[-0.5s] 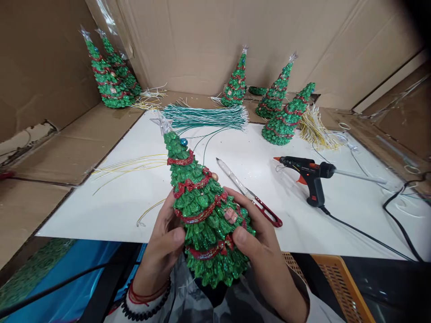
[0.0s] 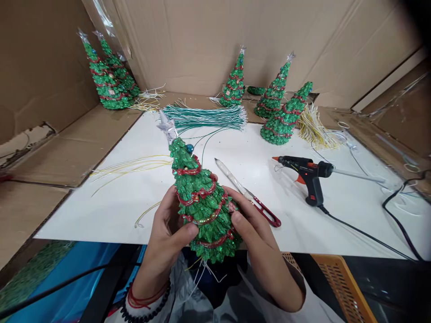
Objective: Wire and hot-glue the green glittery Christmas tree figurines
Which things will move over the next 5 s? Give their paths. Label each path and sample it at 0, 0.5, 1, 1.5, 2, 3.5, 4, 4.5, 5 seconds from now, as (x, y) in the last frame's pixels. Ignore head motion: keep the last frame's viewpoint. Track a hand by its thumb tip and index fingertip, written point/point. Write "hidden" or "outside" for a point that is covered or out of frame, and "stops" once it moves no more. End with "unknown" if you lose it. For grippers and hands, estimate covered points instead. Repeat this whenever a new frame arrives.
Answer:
green glittery Christmas tree figurine: (202, 205) (203, 198) (207, 187) (203, 189) stops
yellow and white wire pair: (130, 164) (130, 164) (130, 164) (120, 170) (114, 174) hidden outside (269, 311) (319, 276)
yellow and white wire pair: (148, 210) (148, 210) (148, 210) (148, 210) (148, 210) (148, 210) (148, 210) (148, 210) (146, 194)
left hand: (199, 226)/(196, 183) (196, 210)/(184, 179) (193, 199)/(184, 179) (159, 164)/(161, 156) (160, 169)/(168, 172) unknown
right hand: (228, 212)/(223, 190) (210, 222)/(222, 199) (207, 222)/(226, 203) (209, 220)/(224, 199) (210, 218)/(223, 200) (240, 262)/(235, 247) unknown

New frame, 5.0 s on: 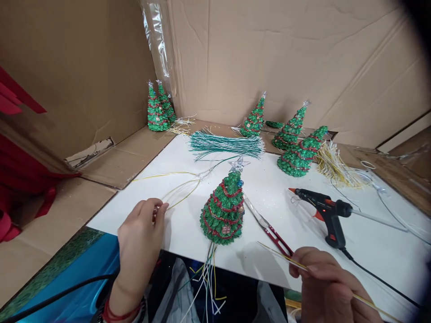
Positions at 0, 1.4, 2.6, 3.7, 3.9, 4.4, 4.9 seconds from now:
green glittery Christmas tree figurine: (224, 207) (230, 243) (234, 239) (218, 208) (225, 214) (224, 211) (218, 208)
yellow and white wire pair: (323, 279) (344, 263) (326, 298) (206, 189) (214, 189) (211, 183) (233, 244)
left hand: (167, 204)/(166, 210) (212, 228)/(225, 214) (226, 228)/(237, 211) (206, 188)/(222, 196) (210, 190)/(226, 196) (212, 189)/(228, 193) (201, 187)/(219, 188)
right hand: (337, 283)/(309, 271) (322, 252)/(315, 252) (265, 248)/(251, 259) (217, 234)/(204, 231) (225, 232)/(211, 243) (226, 232)/(221, 235) (246, 265)/(257, 292)

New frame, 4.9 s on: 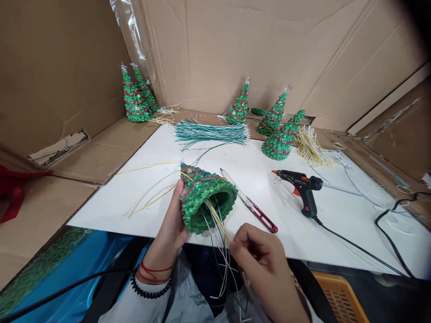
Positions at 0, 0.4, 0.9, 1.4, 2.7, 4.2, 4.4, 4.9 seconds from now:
green glittery Christmas tree figurine: (203, 195) (207, 196) (203, 193) (204, 194) (221, 207) (225, 213) stops
yellow and white wire pair: (219, 224) (234, 224) (230, 220) (233, 218) (227, 198) (236, 210) stops
left hand: (185, 176)/(204, 176) (191, 177)/(207, 175) (184, 177)/(203, 175) (183, 178)/(203, 176) (210, 194)/(219, 188) (212, 202)/(217, 213) (212, 203)/(216, 217) (213, 202)/(220, 199)
right hand: (230, 241)/(241, 262) (243, 236)/(255, 254) (238, 231)/(243, 248) (243, 225)/(245, 243) (242, 241)/(257, 254) (242, 240)/(253, 256) (243, 239)/(254, 256) (244, 241)/(256, 254)

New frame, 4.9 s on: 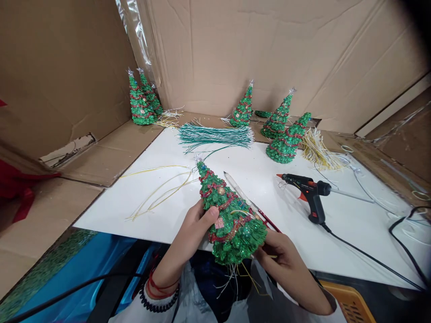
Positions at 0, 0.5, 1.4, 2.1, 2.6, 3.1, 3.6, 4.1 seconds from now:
green glittery Christmas tree figurine: (228, 217) (212, 208) (213, 208) (220, 218) (221, 221) (228, 220) stops
yellow and white wire pair: (240, 213) (239, 265) (240, 275) (233, 285) (230, 287) (237, 281) stops
black and orange hot glue gun: (309, 189) (309, 189) (309, 189) (309, 189) (307, 192) (323, 234) (312, 230) (310, 241)
left hand: (217, 206)/(224, 203) (195, 189)/(209, 195) (199, 191)/(215, 200) (207, 200)/(223, 196) (212, 202)/(224, 197) (221, 196)/(231, 201) (224, 199)/(232, 206) (225, 200)/(233, 206)
right hand: (249, 247)/(262, 261) (250, 261)/(260, 274) (254, 254)/(262, 275) (309, 209)/(323, 214) (292, 198)/(291, 199) (295, 226)/(304, 242) (298, 222)/(314, 243) (310, 236)/(314, 250)

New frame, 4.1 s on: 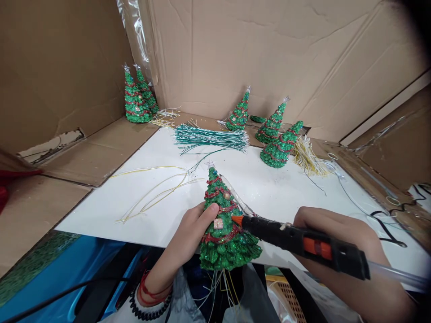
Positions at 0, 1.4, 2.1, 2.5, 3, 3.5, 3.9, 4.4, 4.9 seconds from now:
green glittery Christmas tree figurine: (225, 223) (224, 225) (223, 218) (212, 219) (212, 218) (212, 216) (212, 217) (211, 218) (213, 220)
yellow and white wire pair: (230, 287) (231, 289) (235, 281) (242, 280) hidden hidden hidden hidden hidden
black and orange hot glue gun: (307, 244) (311, 205) (297, 199) (302, 202) stops
left hand: (222, 202)/(229, 209) (220, 202)/(228, 210) (221, 198)/(221, 217) (206, 199)/(192, 230) (197, 227)/(196, 192) (218, 227)/(215, 199) (217, 232)/(214, 202) (216, 235)/(212, 204) (217, 234)/(216, 205)
right hand: (303, 238)/(307, 252) (290, 210)/(294, 217) (293, 224)/(304, 212) (311, 237)/(322, 230) (219, 235)/(214, 244) (222, 232)/(210, 240) (216, 235)/(205, 242) (215, 235)/(204, 242) (215, 239)/(200, 235)

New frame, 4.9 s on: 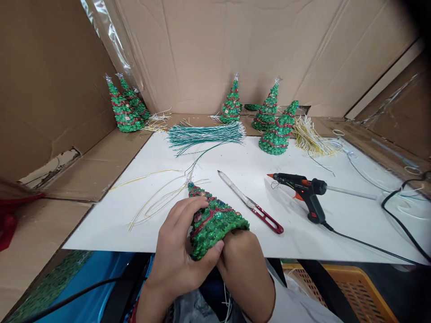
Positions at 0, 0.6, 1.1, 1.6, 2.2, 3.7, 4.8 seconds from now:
green glittery Christmas tree figurine: (212, 221) (214, 222) (214, 224) (212, 226) (211, 222) (210, 213) (209, 212)
long silvery pointed tool: (235, 188) (235, 188) (235, 188) (235, 188) (235, 188) (234, 199) (317, 207)
left hand: (217, 234)/(211, 205) (220, 238)/(215, 206) (217, 240)/(214, 205) (214, 251)/(207, 211) (223, 248)/(185, 192) (212, 231)/(201, 188) (212, 227)/(201, 186)
right hand: (218, 239)/(203, 236) (216, 238)/(205, 236) (224, 245)/(211, 247) unknown

